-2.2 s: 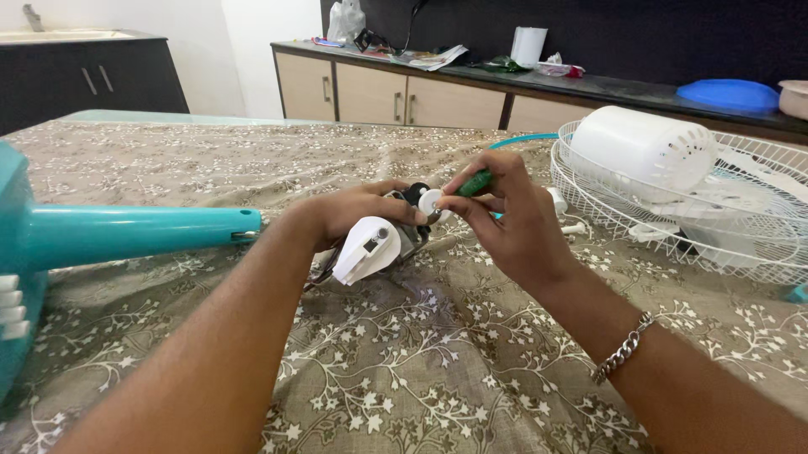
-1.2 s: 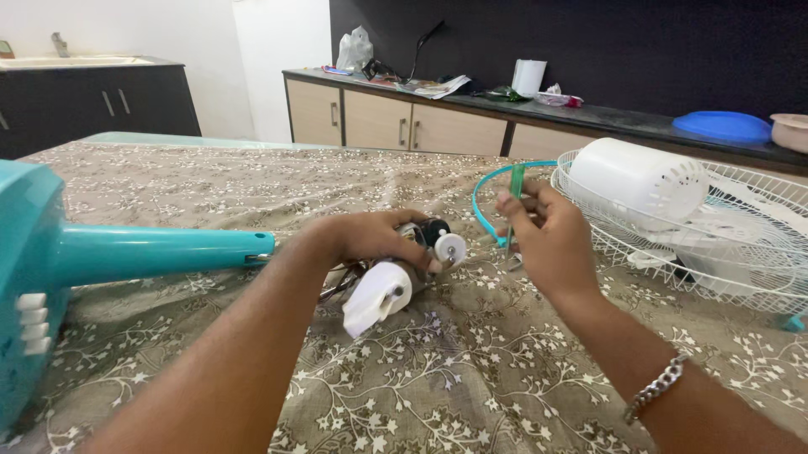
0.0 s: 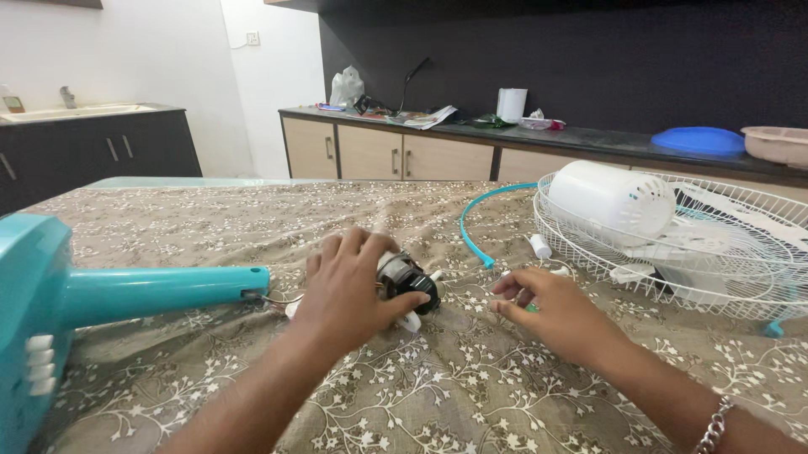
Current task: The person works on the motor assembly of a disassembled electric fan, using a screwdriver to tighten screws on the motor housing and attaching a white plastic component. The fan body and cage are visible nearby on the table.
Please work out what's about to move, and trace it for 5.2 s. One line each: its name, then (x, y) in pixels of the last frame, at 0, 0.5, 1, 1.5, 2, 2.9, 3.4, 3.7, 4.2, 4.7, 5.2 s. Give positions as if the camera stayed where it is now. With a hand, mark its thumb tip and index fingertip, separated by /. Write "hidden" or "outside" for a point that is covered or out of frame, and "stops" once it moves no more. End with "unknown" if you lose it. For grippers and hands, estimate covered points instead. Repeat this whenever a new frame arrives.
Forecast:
left hand: (425, 311)/(395, 256) (418, 339)/(387, 300) (389, 352)/(381, 307) (405, 352)/(374, 319) (394, 354)/(367, 312) (388, 350)/(367, 315) (385, 349)/(368, 303) (382, 348)/(369, 311) (379, 334)/(365, 295) (376, 334)/(372, 295) (379, 346)/(362, 300)
right hand: (492, 307)/(496, 297) (430, 274)/(423, 279) (428, 279)/(430, 303) (427, 292)/(436, 303) (422, 289)/(436, 304) (418, 297)/(422, 303) (413, 282)/(427, 313) (418, 296)/(420, 296) (419, 277)/(426, 313) (422, 290)/(442, 303) (416, 297)/(421, 299)

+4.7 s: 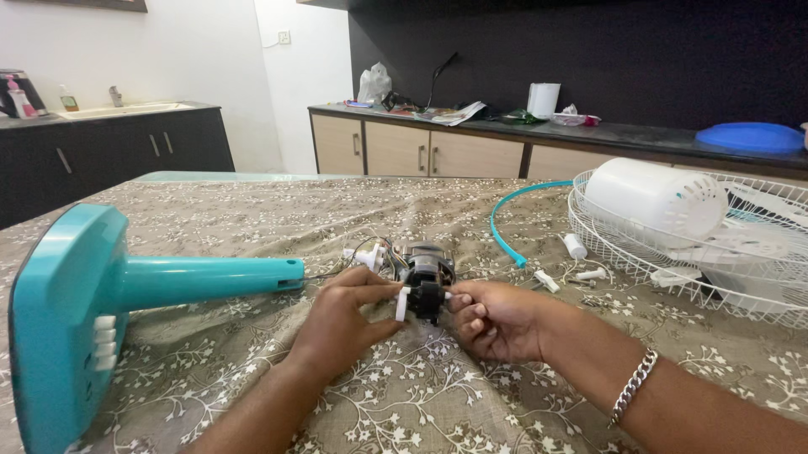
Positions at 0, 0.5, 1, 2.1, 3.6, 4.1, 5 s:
left hand: (407, 329)/(402, 290) (410, 341)/(394, 295) (413, 333)/(398, 293) (454, 304)/(443, 270) (402, 234)/(400, 235) (407, 237)/(405, 238) (411, 239)/(406, 243)
right hand: (452, 287)/(473, 300) (447, 293)/(452, 296) (446, 287)/(453, 301) (586, 278)/(589, 281) (602, 293)/(599, 291) (626, 304)/(611, 296) (593, 310)/(593, 307)

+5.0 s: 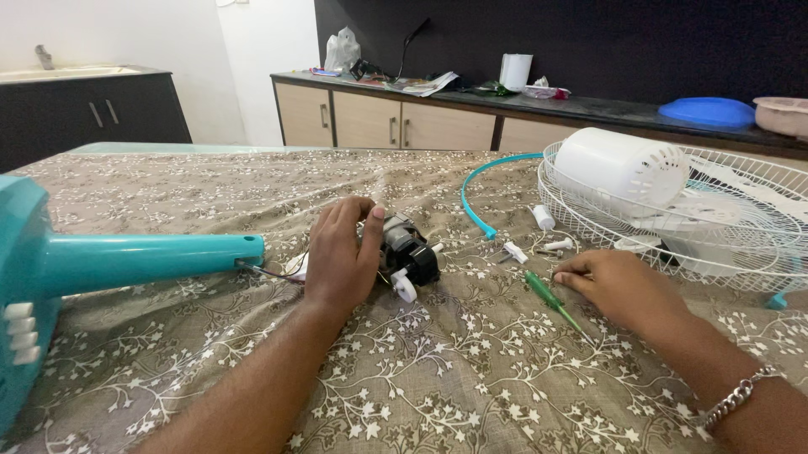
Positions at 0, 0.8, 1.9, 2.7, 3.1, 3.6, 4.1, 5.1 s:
green-handled screwdriver: (553, 303) (553, 303) (553, 303) hidden hidden hidden hidden (468, 213)
left hand: (378, 209)/(373, 214) (431, 286)/(407, 223) (427, 283)/(406, 223) (379, 274)/(393, 229) (385, 272)/(389, 228) (380, 275)/(386, 237) (393, 268)/(392, 232) (397, 271)/(407, 243)
right hand: (560, 280)/(559, 277) (549, 259)/(548, 245) (559, 279)/(549, 273) (412, 257)/(411, 248) (406, 258)/(406, 250) (405, 260)/(403, 246) (397, 236)/(420, 240) (486, 203)/(490, 214)

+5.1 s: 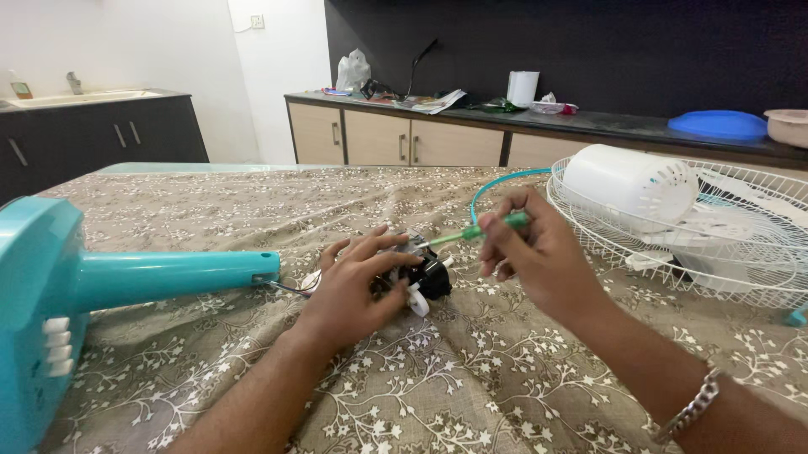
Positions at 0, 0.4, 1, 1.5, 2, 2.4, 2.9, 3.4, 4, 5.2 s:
fan motor assembly: (422, 271) (419, 270) (417, 272) (423, 264) (404, 265) (411, 258) (415, 249) (415, 248) (416, 247) (412, 263)
green-handled screwdriver: (473, 232) (467, 246) (485, 247) (477, 245) (456, 237) (474, 193) (399, 281) (406, 264) (403, 268) (450, 224)
left hand: (406, 288)/(415, 260) (410, 321)/(424, 247) (412, 318)/(416, 245) (413, 310)/(417, 229) (404, 312)/(396, 235) (419, 300)/(398, 219) (410, 284)/(397, 212) (413, 289)/(398, 211) (400, 282)/(394, 210) (423, 310)/(399, 219)
right hand: (493, 221)/(497, 232) (474, 256)/(464, 243) (440, 275)/(468, 261) (417, 286)/(454, 241) (413, 267)/(438, 250) (437, 222)/(463, 228) (398, 295)/(423, 292) (398, 289)/(425, 275) (397, 286)/(422, 284) (427, 226)/(440, 252)

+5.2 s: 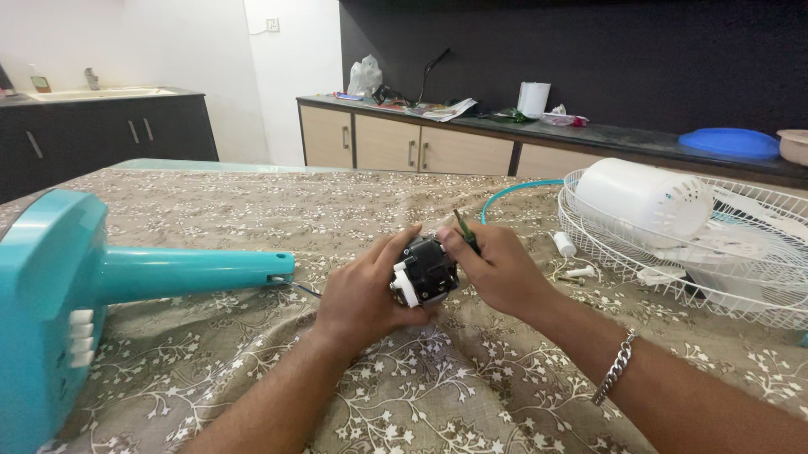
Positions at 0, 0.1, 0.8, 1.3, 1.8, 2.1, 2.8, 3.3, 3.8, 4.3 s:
green-handled screwdriver: (466, 232) (463, 227) (470, 253) (479, 255) (471, 234) (469, 166) (467, 207) (460, 227) (456, 236) (451, 241)
right hand: (442, 234)/(454, 260) (442, 227)/(460, 266) (442, 251)/(439, 243) (448, 243)/(450, 249) (450, 228)/(459, 258) (492, 189)/(475, 183) (461, 208)/(473, 193) (438, 224)/(469, 212) (430, 230)/(461, 219) (422, 239)/(451, 225)

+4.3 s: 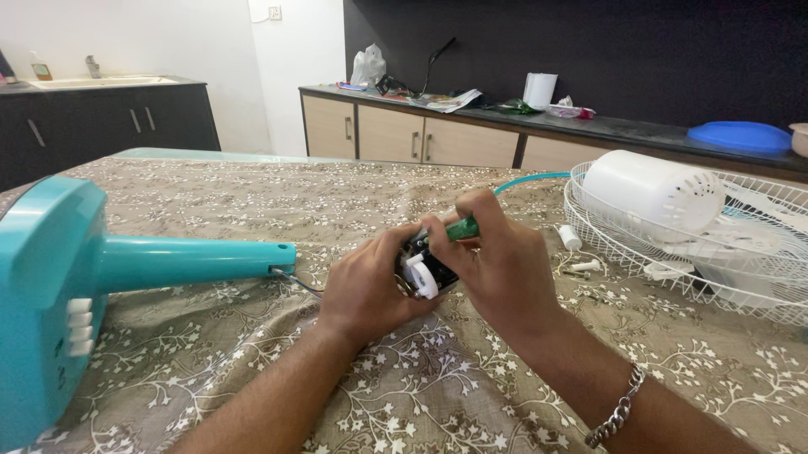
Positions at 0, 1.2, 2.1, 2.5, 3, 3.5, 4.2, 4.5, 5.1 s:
green-handled screwdriver: (456, 231) (424, 226) (428, 233) (427, 227) (422, 224) (437, 237) (425, 239) (420, 241) (430, 232)
right hand: (427, 228)/(457, 214) (417, 233)/(403, 195) (419, 244)/(407, 207) (420, 240)/(411, 197) (429, 234)/(415, 192) (413, 241)/(408, 206) (422, 242)/(417, 210) (434, 234)/(422, 202) (417, 247)/(410, 212)

